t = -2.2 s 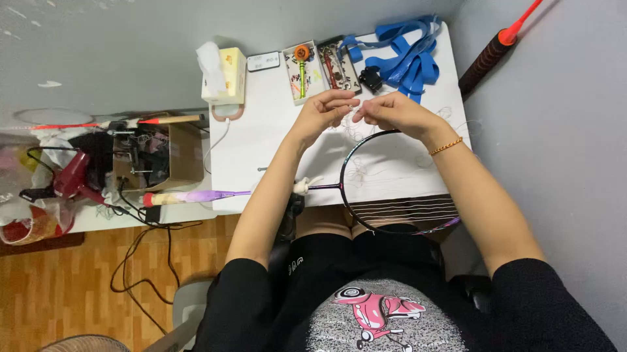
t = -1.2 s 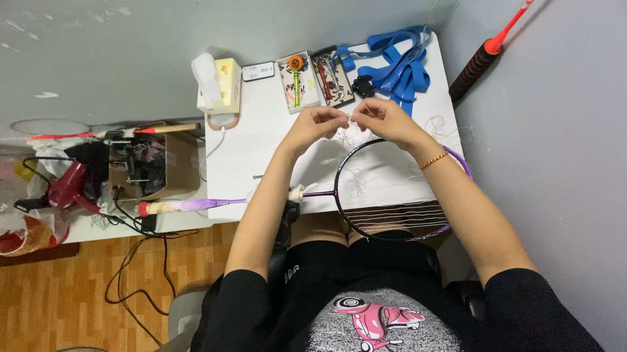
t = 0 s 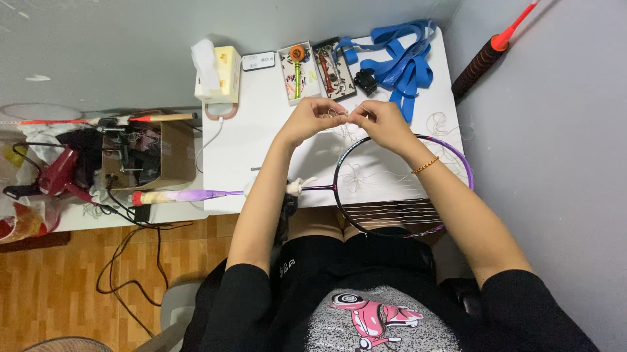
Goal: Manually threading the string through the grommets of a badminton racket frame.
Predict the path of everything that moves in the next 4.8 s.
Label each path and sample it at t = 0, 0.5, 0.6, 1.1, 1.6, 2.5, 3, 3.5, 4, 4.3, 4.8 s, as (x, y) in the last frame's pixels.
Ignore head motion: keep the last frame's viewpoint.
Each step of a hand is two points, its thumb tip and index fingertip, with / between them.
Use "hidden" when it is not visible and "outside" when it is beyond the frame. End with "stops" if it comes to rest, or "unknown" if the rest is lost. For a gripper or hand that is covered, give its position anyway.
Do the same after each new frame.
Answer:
thin white racket string: (348, 133) (348, 135) (348, 135) (348, 131) (343, 130) (337, 120) (315, 127) (330, 127) (350, 121) (352, 122) (347, 127)
left hand: (345, 122)/(344, 116) (346, 128)/(344, 124) (345, 130)/(344, 124) (343, 131)/(347, 117) (340, 115)/(340, 113) (311, 110)/(310, 111) (200, 72)/(204, 76) (296, 89)/(291, 76) (347, 115)/(353, 107) (350, 116)/(351, 114) (346, 112)/(349, 115)
right hand: (352, 118)/(354, 119) (350, 124)/(354, 122) (351, 127)/(354, 124) (354, 114)/(357, 114) (344, 124)/(342, 112) (354, 108)/(353, 113) (352, 108)/(347, 112) (355, 106)/(353, 110) (355, 114)/(353, 118) stops

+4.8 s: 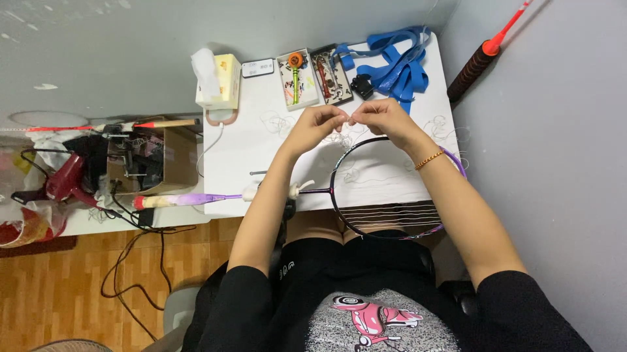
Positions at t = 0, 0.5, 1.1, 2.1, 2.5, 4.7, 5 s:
thin white racket string: (345, 133) (342, 130) (343, 127) (440, 160) (454, 148) (418, 110) (443, 119)
left hand: (344, 118)/(347, 122) (344, 120)/(345, 121) (328, 106)/(334, 110) (426, 157)/(431, 152) (450, 160)/(451, 148) unknown
right hand: (355, 117)/(353, 122) (355, 111)/(352, 114) (362, 101)/(360, 97) (449, 166)/(461, 172) (472, 117)/(474, 128) (445, 129)/(434, 127) (597, 3)/(561, 36)

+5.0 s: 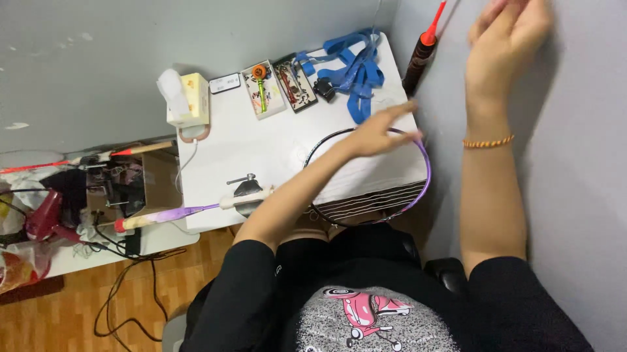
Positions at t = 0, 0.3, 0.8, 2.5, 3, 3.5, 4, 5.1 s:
thin white racket string: (407, 110) (408, 100) (422, 108) (364, 81) (392, 97) (422, 104) (423, 115) hidden
left hand: (417, 136)/(415, 104) (395, 31)/(407, 19) (417, 115)/(430, 105) outside/(277, 2) (381, 42)/(391, 43) (432, 102)/(427, 115) (428, 98)/(428, 110) (365, 125)/(357, 114)
right hand: outside/(496, 19) (459, 41)/(453, 40) (463, 2)/(456, 14) (448, 55)/(434, 61) (486, 7)/(478, 17) (461, 60)/(453, 67) (425, 122)/(421, 138) unknown

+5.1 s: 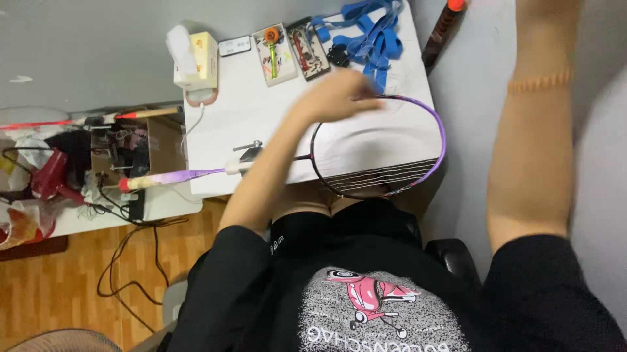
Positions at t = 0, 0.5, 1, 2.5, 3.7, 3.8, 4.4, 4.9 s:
thin white racket string: hidden (415, 63) (420, 65) (432, 84) (431, 97) (430, 92) (425, 92) (414, 86)
left hand: (381, 103)/(373, 92) outside outside/(408, 3) (427, 94)/(429, 85) (425, 108)/(424, 105) (419, 95)/(419, 94) (414, 97)/(412, 97) (410, 100)/(408, 98)

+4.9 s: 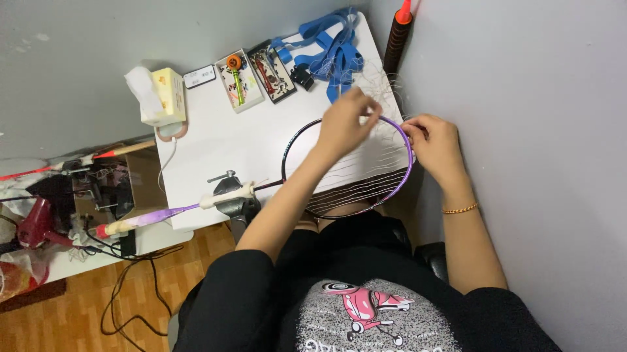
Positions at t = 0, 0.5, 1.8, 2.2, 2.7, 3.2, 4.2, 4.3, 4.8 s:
thin white racket string: (380, 96) (375, 97) (383, 106) (383, 105) (382, 104) (382, 104) (363, 104) stops
left hand: (378, 109)/(376, 107) (391, 133)/(387, 130) (294, 168)/(297, 157) (296, 160)/(297, 151) (298, 155)/(297, 156) (298, 156)/(297, 156) (149, 170)/(149, 172) (121, 181)/(116, 183) (252, 178)/(259, 168)
right hand: (408, 126)/(405, 124) (400, 125)/(398, 119) (310, 154)/(316, 157) (308, 157)/(313, 159) (310, 155)/(315, 157) (309, 156)/(314, 156) (284, 157)/(292, 154) (274, 156)/(284, 155) (213, 241)/(211, 233)

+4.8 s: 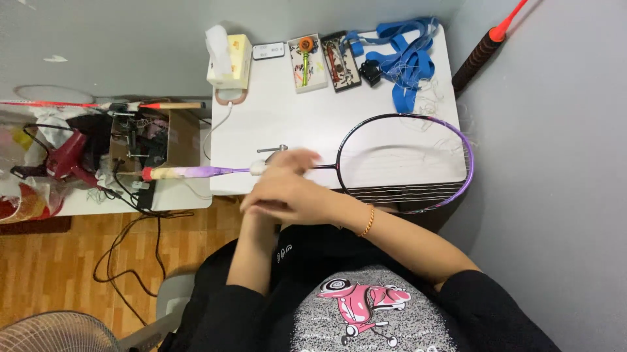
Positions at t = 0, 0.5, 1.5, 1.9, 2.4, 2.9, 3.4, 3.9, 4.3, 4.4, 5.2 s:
thin white racket string: (429, 110) (427, 113) (423, 128) (430, 131) (432, 129) (433, 128) (437, 131) (449, 115) (426, 125) (416, 129) (401, 115)
left hand: (294, 157)/(303, 149) (182, 76)/(176, 71) (334, 152)/(334, 150) (330, 151)/(324, 155) (327, 158)/(320, 162) (328, 158)/(320, 163) (327, 154)/(320, 159) (324, 150)/(317, 156) (239, 127)/(236, 129) (212, 113)/(213, 116) (320, 127)/(327, 125)
right hand: (256, 207)/(254, 199) (313, 109)/(316, 121) (462, 138)/(462, 134) (585, 107)/(584, 106) (515, 124)/(516, 125) (479, 142)/(480, 127) (464, 138)/(472, 128) (544, 82)/(561, 86) (536, 28)/(530, 24) (465, 65)/(461, 59) (303, 12)/(296, 13)

